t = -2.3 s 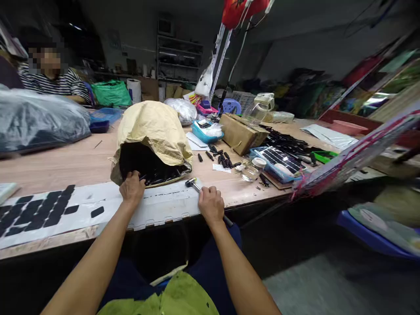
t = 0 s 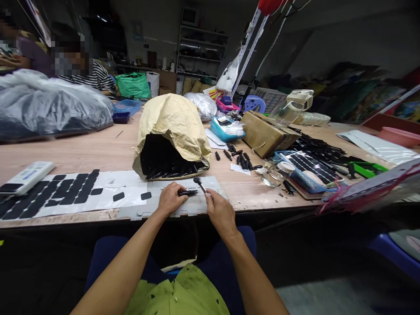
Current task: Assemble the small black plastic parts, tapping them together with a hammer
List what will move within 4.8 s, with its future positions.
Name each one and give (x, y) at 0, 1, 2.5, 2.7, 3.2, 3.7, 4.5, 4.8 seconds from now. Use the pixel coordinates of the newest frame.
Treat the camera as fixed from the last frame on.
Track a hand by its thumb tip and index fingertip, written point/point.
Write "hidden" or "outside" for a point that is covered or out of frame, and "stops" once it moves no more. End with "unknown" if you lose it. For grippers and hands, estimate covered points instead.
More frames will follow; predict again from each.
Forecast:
small hammer: (206, 192) (224, 190) (225, 191) (224, 190) (206, 195) (198, 197) (227, 185) (228, 186)
black plastic part: (188, 192) (174, 240) hidden hidden hidden hidden hidden hidden
black plastic part: hidden hidden (188, 192) (188, 191) (188, 191) (184, 191) (190, 196) (198, 256)
left hand: (185, 196)/(186, 192) (176, 245)/(178, 240) (184, 194)/(186, 191) (186, 194)/(187, 190) (186, 195)/(188, 191) (187, 194)/(187, 193) (190, 200)/(190, 196) (197, 262)/(199, 258)
right hand: (207, 195)/(205, 190) (222, 187)/(222, 186) (220, 188)/(221, 186) (221, 187)/(221, 185) (207, 195)/(202, 185) (200, 198)/(194, 188) (224, 183)/(223, 179) (224, 183)/(224, 179)

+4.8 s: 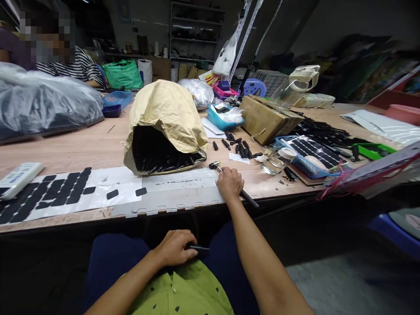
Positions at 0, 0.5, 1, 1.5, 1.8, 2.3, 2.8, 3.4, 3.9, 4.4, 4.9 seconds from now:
small hammer: (226, 177) (225, 177) (225, 175) (226, 177) (225, 176) (224, 175) (196, 188) (207, 181) (217, 182) stops
black plastic part: hidden hidden hidden (173, 177) (178, 181) (179, 182) (178, 183) (179, 183) (179, 185) (175, 231) hidden
left hand: (195, 254)/(198, 250) (189, 240)/(191, 234) (156, 169)/(153, 169) (173, 179)/(172, 177) (179, 184)/(178, 180) (180, 183)/(179, 180) (180, 184)/(180, 182) (179, 187)/(179, 182) (180, 188)/(180, 184) (176, 241)/(178, 230) (159, 169)/(159, 170)
right hand: (222, 173)/(222, 170) (222, 174)/(222, 170) (221, 173)/(222, 170) (222, 174)/(222, 170) (222, 174)/(222, 170) (222, 175)/(220, 170) (199, 189)/(191, 179) (207, 180)/(205, 175) (214, 180)/(213, 176) stops

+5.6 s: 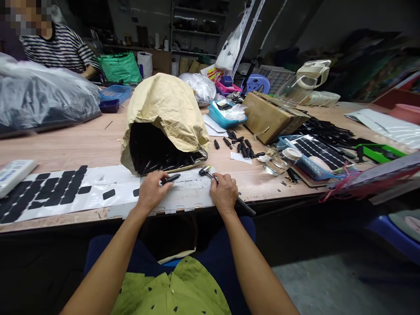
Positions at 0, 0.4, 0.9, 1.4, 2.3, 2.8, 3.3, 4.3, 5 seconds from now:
small hammer: (219, 181) (217, 182) (197, 193) (193, 191) (222, 176) (222, 176) (222, 176) (214, 178) (190, 187)
black plastic part: (171, 179) (178, 186) (177, 186) (177, 186) (188, 239) hidden hidden hidden hidden
left hand: (170, 181)/(169, 178) (177, 188)/(177, 184) (177, 189)/(177, 185) (177, 189)/(178, 185) (188, 242)/(190, 238) (187, 232)/(189, 231) (148, 165)/(147, 164) (178, 184)/(177, 181) (178, 184)/(177, 182)
right hand: (214, 180)/(213, 175) (215, 181)/(212, 174) (198, 192)/(192, 183) (193, 190)/(188, 182) (218, 174)/(218, 169) (218, 174)/(218, 170) (218, 173)/(218, 169) (212, 176)/(210, 171) (190, 186)/(185, 178)

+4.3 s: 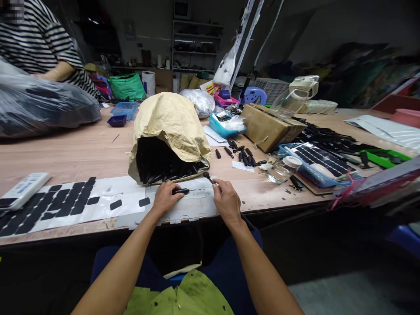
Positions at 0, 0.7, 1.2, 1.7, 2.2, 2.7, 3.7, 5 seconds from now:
small hammer: (217, 187) (193, 197) (225, 186) (225, 186) (225, 186) (225, 187) (202, 199) (223, 190)
black plastic part: (180, 191) (179, 191) (181, 193) (201, 257) hidden hidden hidden hidden
black plastic part: hidden hidden hidden hidden hidden (162, 175) (182, 194) (200, 260)
left hand: (181, 194)/(181, 191) (182, 194)/(181, 192) (183, 196)/(181, 192) (203, 261)/(205, 255) (191, 220)/(192, 216) (163, 177)/(161, 176) (185, 196)/(185, 192) (197, 260)/(203, 255)
right hand: (215, 185)/(212, 180) (193, 195)/(188, 188) (220, 184)/(218, 180) (221, 183)/(220, 178) (220, 183)/(220, 178) (220, 182)/(220, 178) (202, 198)/(196, 190) (219, 187)/(217, 181)

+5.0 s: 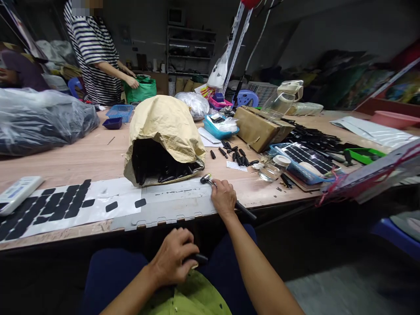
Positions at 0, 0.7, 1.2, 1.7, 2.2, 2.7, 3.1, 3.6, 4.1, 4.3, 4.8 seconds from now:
small hammer: (219, 190) (220, 190) (219, 190) (220, 190) (194, 197) (189, 200) (219, 189) stops
black plastic part: hidden hidden (152, 177) (177, 192) (176, 193) (174, 194) (178, 194) (195, 246) (174, 241) hidden hidden
left hand: (194, 259)/(199, 253) (158, 188)/(158, 186) (154, 180)/(151, 178) (177, 195)/(176, 192) (177, 195)/(178, 193) (177, 196)/(177, 195) (177, 197)/(178, 193) (193, 248)/(196, 243) (177, 244)/(178, 233) (193, 256)/(196, 252) (171, 179)/(168, 179)
right hand: (214, 187)/(213, 181) (214, 186)/(213, 182) (215, 187)/(213, 182) (215, 187)/(212, 182) (193, 195)/(187, 189) (187, 197)/(182, 192) (214, 185)/(211, 181) stops

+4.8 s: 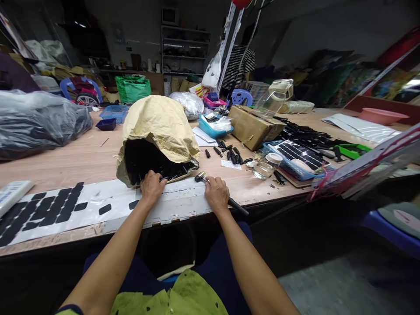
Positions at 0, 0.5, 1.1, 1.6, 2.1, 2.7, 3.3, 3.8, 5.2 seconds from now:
small hammer: (213, 187) (212, 187) (189, 198) (188, 197) (208, 188) (209, 189) (208, 189) (209, 190) (190, 197)
left hand: (165, 180)/(163, 180) (172, 197)/(173, 193) (172, 197)/(174, 194) (172, 198)/(174, 194) (173, 199)/(173, 196) (176, 259)/(177, 242) (174, 175)/(171, 179) (172, 199)/(171, 195) (173, 197)/(173, 191)
right hand: (208, 184)/(206, 179) (209, 184)/(205, 179) (188, 196)/(183, 191) (187, 194)/(182, 188) (204, 185)/(201, 180) (204, 186)/(202, 180) (204, 185)/(202, 180) (204, 186)/(202, 181) (188, 194)/(182, 188)

